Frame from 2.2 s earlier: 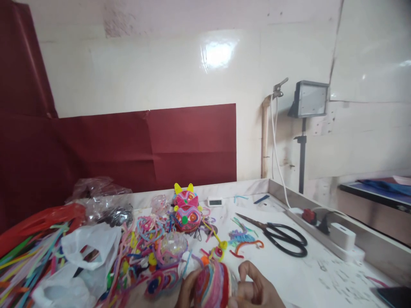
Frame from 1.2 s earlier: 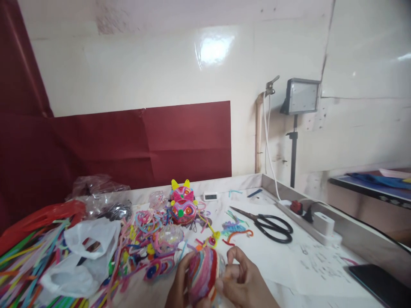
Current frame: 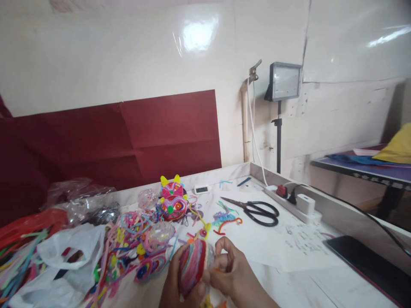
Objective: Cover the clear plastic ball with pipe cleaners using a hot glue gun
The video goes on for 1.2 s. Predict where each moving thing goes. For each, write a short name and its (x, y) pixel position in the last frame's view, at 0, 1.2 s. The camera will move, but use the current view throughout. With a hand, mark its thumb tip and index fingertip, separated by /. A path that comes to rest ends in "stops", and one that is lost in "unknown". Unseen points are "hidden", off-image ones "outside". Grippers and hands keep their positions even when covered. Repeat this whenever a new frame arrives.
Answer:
left hand: (199, 270)/(187, 247) (195, 285)/(188, 252)
right hand: (199, 275)/(217, 257) (208, 285)/(213, 260)

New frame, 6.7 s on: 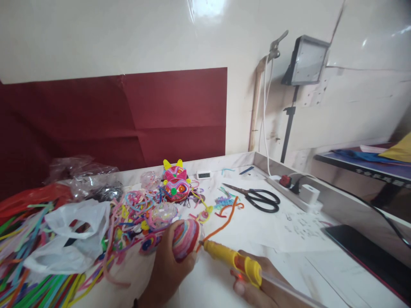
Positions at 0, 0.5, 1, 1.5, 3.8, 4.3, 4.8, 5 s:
plastic ball striped with pipe cleaners: (186, 239) (187, 239) (187, 240) (186, 240) (187, 240) (166, 226) (173, 229) (176, 233)
yellow hot glue gun: (235, 261) (236, 261) (236, 260) (241, 255) hidden hidden (220, 269) (233, 290)
orange pipe cleaner: (223, 225) (225, 227) (225, 225) (228, 226) (225, 226) (194, 207) (206, 211) (211, 214)
left hand: (187, 249)/(181, 223) (185, 252)/(181, 224) (186, 251)/(181, 224) (187, 250)/(181, 224) (185, 252)/(182, 224) (171, 228)/(162, 214) (176, 237)/(168, 217) (179, 240)/(172, 218)

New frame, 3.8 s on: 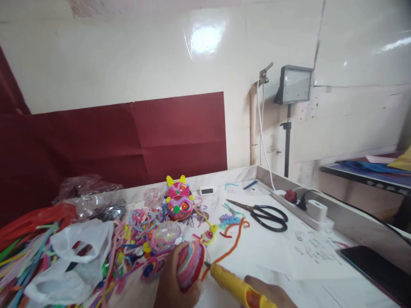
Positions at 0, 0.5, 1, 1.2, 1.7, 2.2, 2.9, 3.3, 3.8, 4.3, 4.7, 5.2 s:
plastic ball striped with pipe cleaners: (192, 264) (170, 248) (177, 251) (180, 256) (189, 260) (195, 267) (197, 273) (200, 279) (206, 292) (209, 302) (206, 285) (206, 275)
yellow hot glue gun: hidden hidden (228, 299) outside stops
orange pipe cleaner: (231, 248) (198, 227) (210, 231) (216, 234) (222, 248) (219, 263) (218, 267) (220, 273) (226, 292) outside (223, 299) (217, 288)
left hand: (190, 278)/(186, 245) (174, 250)/(166, 234) (180, 260)/(172, 237) (183, 263)/(175, 239) (189, 273)/(184, 242) (195, 281)/(190, 247) (194, 291)/(192, 251) (195, 299)/(196, 253) outside/(201, 262) outside/(201, 256) outside/(200, 257) (205, 302)/(202, 253)

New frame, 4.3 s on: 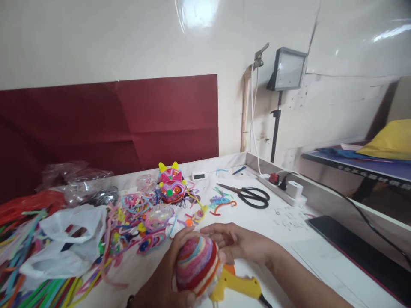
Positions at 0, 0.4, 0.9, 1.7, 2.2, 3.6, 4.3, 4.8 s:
plastic ball striped with pipe cleaners: (198, 264) (196, 252) (196, 245) (194, 251) (187, 245) (167, 230) (172, 232) (172, 234)
yellow hot glue gun: (227, 281) (227, 281) (227, 281) (227, 281) (227, 281) (208, 252) (204, 245) (203, 246)
orange pipe cleaner: (214, 269) (210, 261) (205, 254) (207, 250) (208, 247) (186, 213) (190, 215) (192, 216)
left hand: (193, 300)/(191, 231) (193, 281)/(191, 231) (195, 265)/(193, 228) (197, 263)/(194, 233) (188, 256)/(187, 230) (172, 235)/(166, 220) (176, 239)/(168, 220) (177, 241)/(169, 220)
right hand: (220, 261)/(200, 237) (218, 251)/(205, 222) (210, 243)/(206, 216) (201, 263)/(199, 235) (211, 247)/(204, 238) (236, 267)/(214, 251) (212, 251)/(215, 226) (212, 252)/(214, 228)

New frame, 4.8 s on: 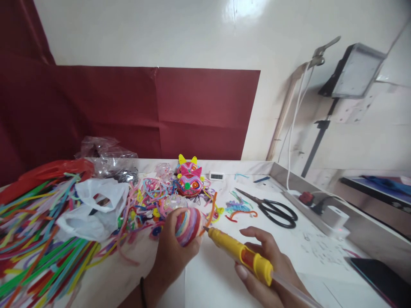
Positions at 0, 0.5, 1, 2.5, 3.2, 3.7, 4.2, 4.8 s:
plastic ball striped with pipe cleaners: (189, 226) (190, 227) (190, 227) (191, 229) (186, 224) (180, 217) (194, 233) (206, 247)
yellow hot glue gun: (242, 253) (241, 255) (242, 255) (247, 246) (260, 236) (229, 255) (246, 274) (246, 274)
orange pipe cleaner: (212, 214) (214, 215) (214, 214) (216, 219) (208, 214) (199, 206) (220, 226) (234, 241)
left hand: (193, 234)/(187, 211) (194, 234)/(187, 212) (196, 233)/(188, 212) (195, 239)/(188, 214) (189, 229)/(185, 210) (183, 222)/(179, 206) (198, 242)/(192, 215) (203, 259)/(202, 224)
right hand: (237, 260)/(240, 234) (238, 261)/(239, 237) (239, 258)/(239, 240) (239, 253)/(241, 237) (243, 242)/(249, 227) (235, 267)/(227, 236) (228, 248)/(224, 236) (230, 241)/(240, 253)

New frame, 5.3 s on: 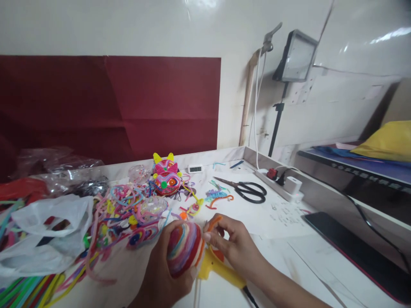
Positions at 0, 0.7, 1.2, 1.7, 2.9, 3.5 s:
plastic ball striped with pipe cleaners: (186, 248) (185, 252) (187, 256) (190, 249) (184, 245) (167, 229)
yellow hot glue gun: (213, 264) (213, 264) (213, 264) (213, 264) (213, 264) (205, 256)
orange pipe cleaner: (209, 228) (211, 227) (212, 228) (211, 232) (203, 242) (179, 222)
right hand: (203, 232)/(209, 241) (202, 241)/(214, 240) (205, 253)/(209, 240) (204, 247)/(212, 239) (193, 260)/(202, 248) (218, 281)/(210, 250)

